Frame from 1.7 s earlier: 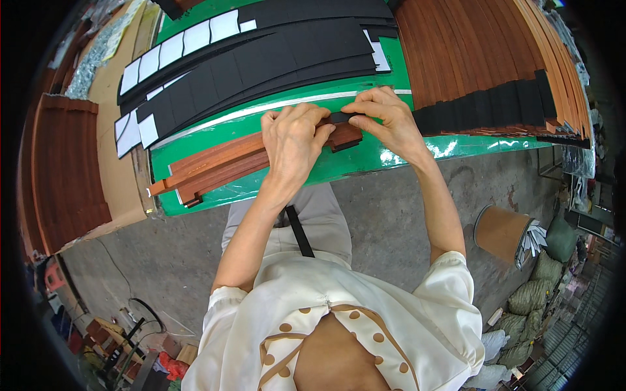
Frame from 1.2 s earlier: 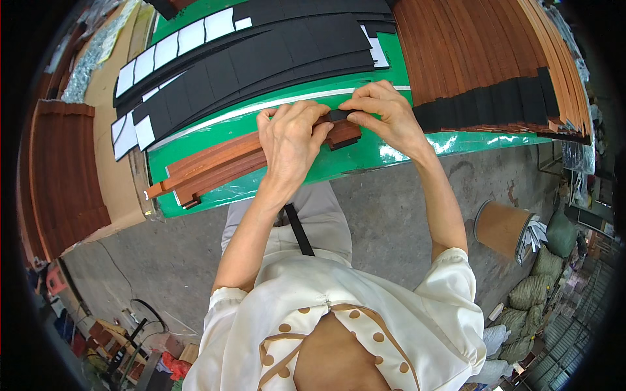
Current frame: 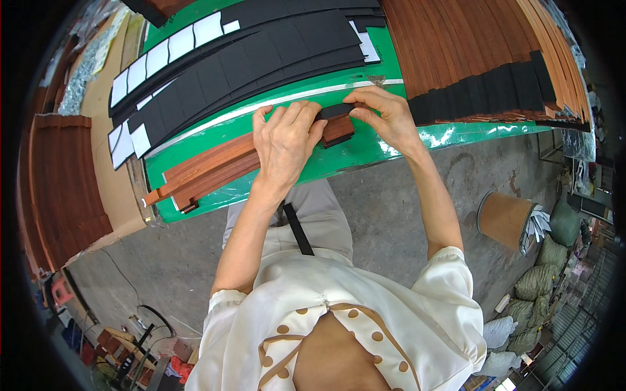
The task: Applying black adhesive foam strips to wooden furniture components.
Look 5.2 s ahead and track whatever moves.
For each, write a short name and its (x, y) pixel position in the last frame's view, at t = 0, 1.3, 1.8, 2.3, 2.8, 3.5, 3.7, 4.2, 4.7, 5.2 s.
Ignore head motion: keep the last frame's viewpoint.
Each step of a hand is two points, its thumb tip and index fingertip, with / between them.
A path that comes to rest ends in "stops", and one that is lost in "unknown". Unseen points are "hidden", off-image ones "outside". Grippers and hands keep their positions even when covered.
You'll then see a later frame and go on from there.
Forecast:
reddish-brown wooden slat: (249, 150) (199, 162) (199, 162) (199, 162) (199, 162) (199, 162) (221, 159) (219, 160) stops
small black foam pad: hidden hidden hidden hidden (191, 39) (153, 187) (164, 188) stops
left hand: (321, 121)/(315, 109) (202, 149)/(187, 115) (181, 97)/(180, 74) (203, 74)/(200, 55) (176, 49)/(177, 48) (145, 202)/(129, 183) (165, 204)/(153, 185) (166, 196)/(160, 185) stops
right hand: (350, 114)/(347, 99) (357, 58)/(354, 45) (247, 21)/(244, 18) (252, 21)/(250, 21) (205, 34)/(204, 30) (163, 194)/(151, 183) (173, 193)/(161, 182) (174, 192)/(163, 182) (173, 193)/(163, 184) (182, 191)/(164, 189)

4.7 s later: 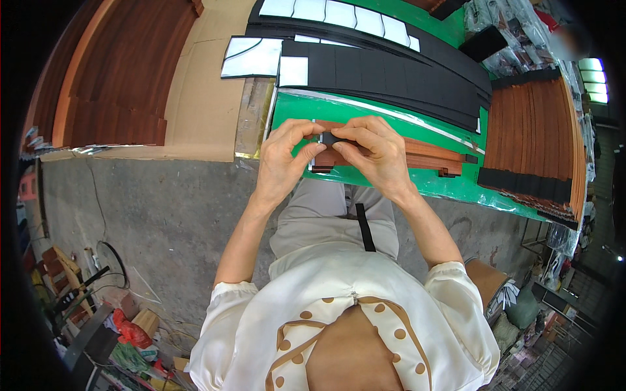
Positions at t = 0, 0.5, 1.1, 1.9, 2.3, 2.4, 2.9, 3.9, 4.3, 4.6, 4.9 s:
reddish-brown wooden slat: (411, 150) (406, 150) (388, 152) (379, 144) (384, 142) stops
reddish-brown wooden slat: hidden hidden hidden (108, 3) hidden outside (443, 138) (424, 149) (413, 144) stops
small black foam pad: (332, 139) (331, 140) (312, 153) hidden hidden hidden hidden hidden hidden hidden hidden
small black foam pad: hidden hidden hidden hidden hidden hidden hidden hidden hidden (297, 51) (307, 40)
left hand: (325, 147)/(318, 131) (314, 148)/(327, 137) (302, 144)/(299, 138) (100, 48)/(86, 46) (98, 27)/(85, 34) (156, 18)/(139, 17) (405, 184)/(400, 166) (332, 139)/(322, 102) (308, 99)/(308, 76) (308, 99)/(306, 77) (303, 91)/(301, 73)
right hand: (337, 148)/(337, 133) (349, 151)/(341, 138) (466, 157)/(467, 149) (464, 157)/(463, 151) (447, 140)/(448, 135) (424, 125)/(421, 111) (410, 166)/(425, 126) (437, 149)/(433, 127) (315, 69)/(312, 59) (300, 67)/(300, 61) (320, 42)/(316, 42)

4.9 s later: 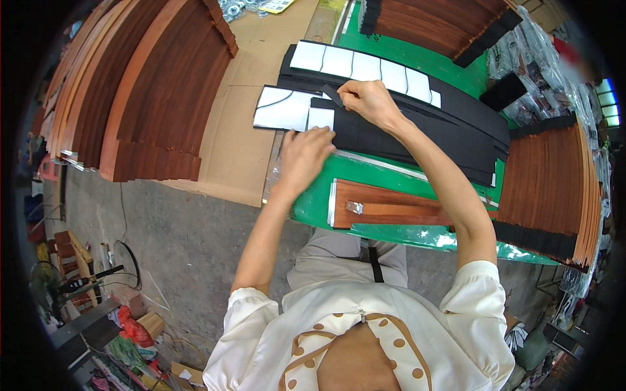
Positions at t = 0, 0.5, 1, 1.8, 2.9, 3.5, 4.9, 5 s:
reddish-brown wooden slat: (421, 212) (421, 212) (421, 212) (419, 213) (408, 212) (404, 209) (410, 212) (410, 212)
small black foam pad: (333, 95) (370, 195) (482, 228) (482, 217) stops
left hand: (327, 146)/(326, 129) (350, 193)/(347, 179) (437, 245)/(455, 214) (463, 218)/(467, 205) (465, 219)/(466, 209) (466, 215)/(469, 207) (442, 237)/(475, 216) (420, 204)/(450, 177)
right hand: (344, 99)/(341, 97) (384, 197)/(383, 183) (474, 230)/(481, 217) (479, 219)/(480, 209) (476, 220)/(477, 209) (476, 217)/(478, 206) (482, 152)/(481, 143) (463, 124)/(462, 117)

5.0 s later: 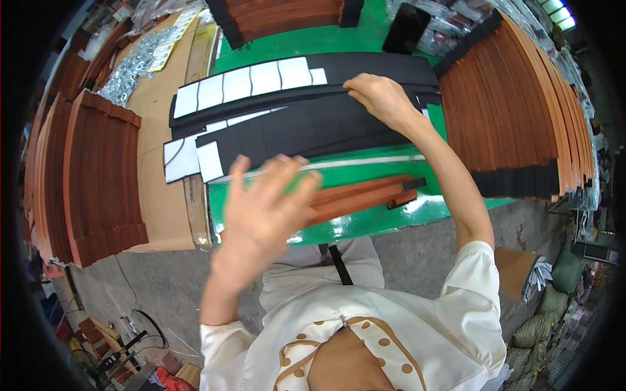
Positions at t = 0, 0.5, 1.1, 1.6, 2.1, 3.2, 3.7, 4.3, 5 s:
reddish-brown wooden slat: (333, 205) (333, 205) (333, 205) (333, 205) (349, 201) (326, 208) (324, 210) (310, 211) (325, 195)
small black foam pad: hidden hidden (314, 69) (323, 60) (248, 220) (246, 229) (244, 228) (234, 231) hidden
left hand: (302, 210)/(313, 172) (256, 123)/(258, 104) (237, 115)/(242, 100) (191, 227)/(191, 216) (239, 242)/(228, 225) (240, 237)/(229, 225) (239, 237)/(230, 228) (217, 228)/(220, 221) (200, 247)/(184, 232)
right hand: (352, 92)/(349, 85) (323, 73)/(322, 73) (320, 65)/(320, 62) (328, 67)/(328, 62) (255, 225)/(246, 213) (254, 234)/(243, 225) (258, 237)/(248, 229) (388, 176)/(390, 162) (432, 182)/(436, 169)

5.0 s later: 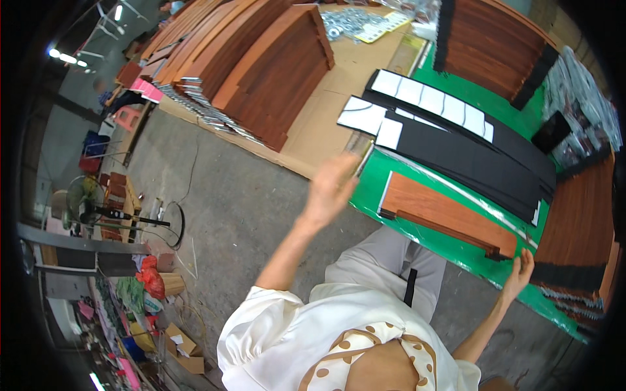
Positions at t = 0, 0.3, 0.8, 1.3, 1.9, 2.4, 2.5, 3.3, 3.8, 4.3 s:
reddish-brown wooden slat: (262, 51) (259, 41) (285, 20) (482, 133) (466, 220) (455, 221) (455, 221) (455, 221) (455, 221) (487, 227)
small black foam pad: hidden hidden hidden hidden hidden hidden hidden (474, 112) (434, 172) (425, 194)
left hand: (347, 179)/(350, 156) (251, 73)/(243, 60) (279, 60)/(262, 43) (427, 208)/(410, 165) (387, 195)/(389, 184) (430, 138)/(438, 128) (444, 139)/(453, 127) (463, 108)/(460, 106) (425, 173)/(429, 158) (410, 200)/(413, 181)
right hand: (519, 258)/(526, 250) (528, 244)/(530, 236) (505, 222)/(503, 217) (489, 204)/(498, 184) (478, 231)/(479, 215) (498, 148)/(497, 137) (492, 136)/(490, 130) (481, 116)/(481, 110) (440, 184)/(441, 166) (427, 205)/(433, 191)

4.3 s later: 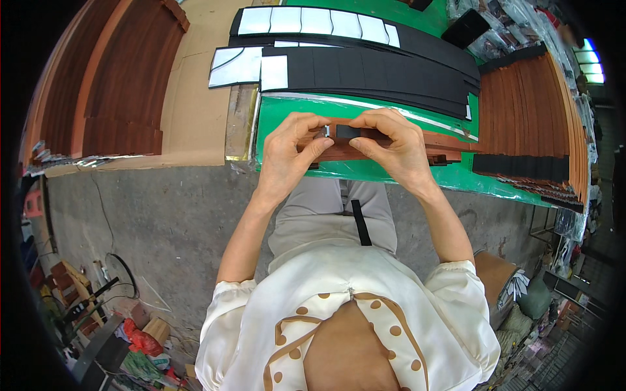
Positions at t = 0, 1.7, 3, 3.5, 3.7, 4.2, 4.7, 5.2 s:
reddish-brown wooden slat: (428, 143) (434, 142) (433, 141) (428, 141) (427, 141) (413, 143) (401, 143) (401, 143)
small black foam pad: (348, 132) (343, 131) (341, 132) (344, 131) (343, 130) (332, 135) (342, 133) (342, 133)
left hand: (332, 145)/(327, 122) (330, 142)/(325, 124) (328, 139)/(333, 125) (324, 139)/(328, 124) (322, 138)/(325, 123) (313, 149)/(333, 134) (283, 114)/(285, 93) (285, 95)/(282, 75)
right hand: (354, 144)/(356, 125) (353, 142)/(353, 124) (352, 143)/(349, 124) (355, 139)/(354, 124) (353, 137)/(353, 124) (352, 149)/(349, 133) (433, 119)/(431, 107) (293, 59)/(289, 56)

